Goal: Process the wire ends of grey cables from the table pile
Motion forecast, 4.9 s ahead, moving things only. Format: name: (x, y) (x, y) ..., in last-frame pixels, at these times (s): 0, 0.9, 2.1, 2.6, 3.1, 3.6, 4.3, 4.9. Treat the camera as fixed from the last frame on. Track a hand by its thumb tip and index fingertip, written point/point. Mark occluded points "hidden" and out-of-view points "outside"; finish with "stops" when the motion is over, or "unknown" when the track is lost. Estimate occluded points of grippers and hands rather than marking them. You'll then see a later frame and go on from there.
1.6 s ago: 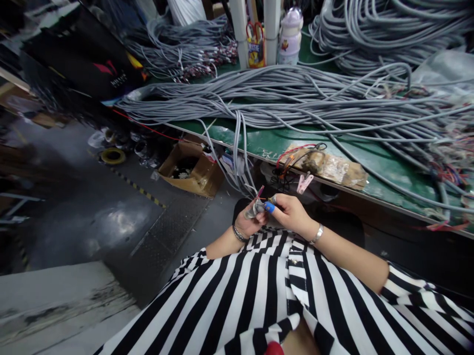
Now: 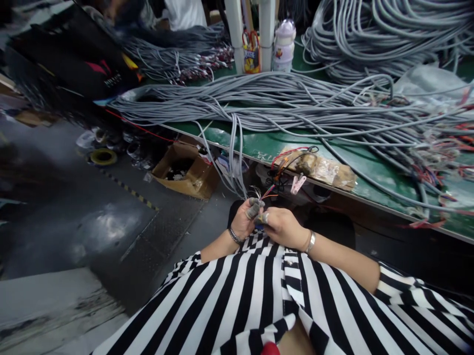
grey cable with exposed wire ends: (256, 203) (256, 212) (281, 191) (285, 193) (286, 196) (277, 219) (282, 205) (279, 212)
left hand: (262, 207)/(259, 205) (256, 220)/(258, 218) (282, 192)/(281, 194) (289, 195)/(286, 197) (288, 198)/(285, 199) (280, 218)/(279, 220) (283, 206)/(282, 205) (279, 215)/(278, 215)
right hand: (265, 223)/(260, 227) (270, 218)/(260, 216) (302, 173)/(301, 187) (303, 173)/(300, 187) (306, 176)/(296, 186) (312, 184)/(299, 194) (304, 174)/(292, 186) (311, 176)/(295, 190)

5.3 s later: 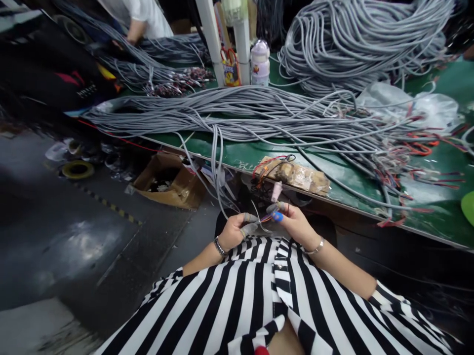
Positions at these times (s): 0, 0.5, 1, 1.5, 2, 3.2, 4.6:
grey cable with exposed wire ends: (256, 221) (263, 222) (265, 225) (218, 200) (218, 199) (220, 208) (217, 203)
left hand: (257, 227)/(257, 224) (264, 224)/(262, 231) (266, 232)/(264, 240) (259, 216)/(261, 214) (262, 203)/(265, 200) (255, 234)/(258, 228) (258, 208)/(260, 206)
right hand: (274, 216)/(271, 214) (282, 215)/(276, 210) (271, 230)/(270, 234) (298, 202)/(300, 210) (282, 186)/(278, 198) (287, 188)/(276, 200) (281, 183)/(271, 195)

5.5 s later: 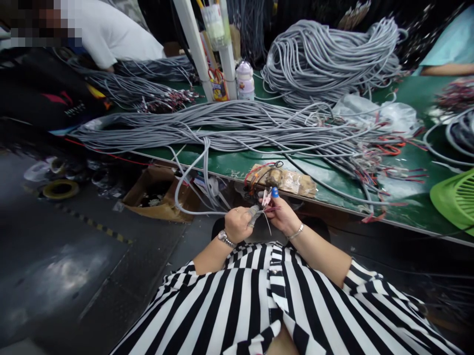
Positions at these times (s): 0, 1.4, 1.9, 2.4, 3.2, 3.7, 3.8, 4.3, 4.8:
grey cable with exposed wire ends: (213, 213) (239, 146) hidden hidden hidden hidden hidden hidden hidden
grey cable with exposed wire ends: hidden hidden (334, 269) (233, 231) (234, 218) (237, 218) (239, 217) (210, 227) (230, 212)
thin dark pick tool: hidden (332, 177) (331, 180) (328, 188) hidden hidden hidden hidden (238, 241)
left hand: (254, 216)/(256, 214) (265, 155)/(261, 154) (316, 265)/(328, 268) (229, 240)/(233, 240) (234, 223)/(239, 225) (235, 218)/(243, 225) (237, 218)/(246, 223) (249, 224)/(249, 221) (235, 213)/(239, 213)
right hand: (271, 187)/(264, 198) (318, 176)/(309, 182) (315, 177)/(310, 179) (306, 189)/(303, 186) (233, 224)/(239, 221) (247, 220)/(248, 221) (250, 219)/(250, 222) (253, 222)/(257, 224) (242, 254)/(249, 255)

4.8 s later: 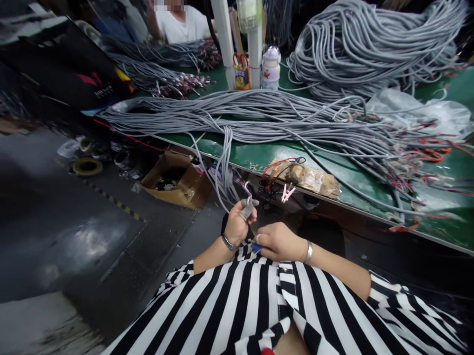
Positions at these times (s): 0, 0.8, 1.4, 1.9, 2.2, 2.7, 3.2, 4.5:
grey cable with exposed wire ends: (247, 204) (241, 206) (247, 208) (249, 210) (225, 221) (222, 221) (228, 219) (227, 220)
thin dark pick tool: (253, 234) (259, 210) (257, 207) (260, 210) hidden hidden hidden hidden
left hand: (253, 205)/(256, 206) (244, 204)/(249, 211) (249, 210)/(252, 217) (252, 213)/(254, 216) (257, 222)/(257, 223) (253, 220)/(253, 222) (259, 223)/(256, 225) (255, 227)/(259, 227)
right hand: (257, 247)/(264, 249) (264, 212)/(270, 221) (263, 211)/(269, 220) (263, 213)/(271, 221) (266, 219)/(273, 228) (268, 223)/(274, 232) (274, 215)/(278, 224) (275, 221)/(273, 214)

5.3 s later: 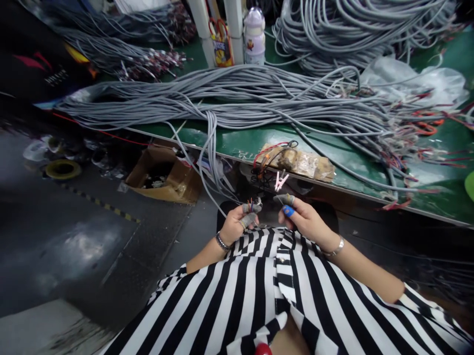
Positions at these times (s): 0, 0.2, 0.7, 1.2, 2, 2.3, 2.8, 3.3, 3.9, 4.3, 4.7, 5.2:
grey cable with exposed wire ends: (223, 213) (223, 213) (223, 216) (222, 216) (222, 218) (223, 220) (217, 213) (219, 214) (220, 215) (222, 219) (221, 223) (201, 219)
left hand: (256, 214)/(259, 210) (257, 216)/(260, 213) (257, 218)/(259, 220) (255, 216)/(257, 220) (256, 218)/(261, 215) (257, 223)/(264, 218) (248, 213)/(247, 222) (253, 214)/(252, 220) (253, 214)/(252, 221) (255, 218)/(256, 225) (253, 221)/(256, 225) (225, 226)/(228, 227)
right hand: (284, 207)/(278, 209) (276, 212)/(274, 217) (266, 218)/(259, 214) (266, 220)/(259, 216) (266, 215)/(260, 211) (265, 212)/(263, 206) (262, 216)/(256, 211) (264, 214)/(256, 209) (266, 214)/(257, 209) (265, 212)/(260, 209) (257, 212)/(253, 213) (273, 213)/(270, 215)

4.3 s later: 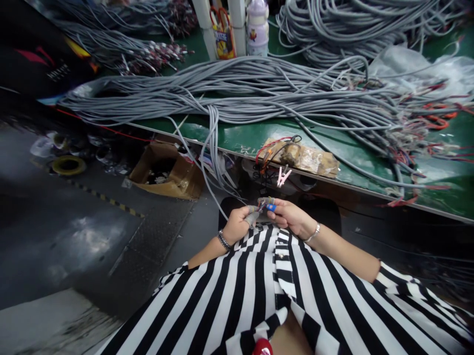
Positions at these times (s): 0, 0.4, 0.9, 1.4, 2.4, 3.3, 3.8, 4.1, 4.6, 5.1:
grey cable with exposed wire ends: (224, 214) (223, 218) (203, 214) (218, 209) (221, 207) (224, 209) (221, 213) (224, 209) (239, 200) (247, 204)
left hand: (257, 214)/(257, 220) (255, 217)/(258, 221) (227, 221)/(230, 223) (249, 218)/(247, 225) (244, 212)/(246, 217) (262, 212)/(261, 219) (259, 209)/(259, 208) (257, 204)/(255, 198) (246, 200)/(247, 199) (251, 205)/(251, 206)
right hand: (267, 208)/(262, 205) (259, 208)/(255, 209) (275, 209)/(272, 211) (250, 204)/(257, 208) (266, 196)/(264, 195) (275, 187)/(272, 197) (263, 209)/(265, 212) (254, 225)/(259, 228) (266, 205)/(267, 213) (265, 202)/(266, 203)

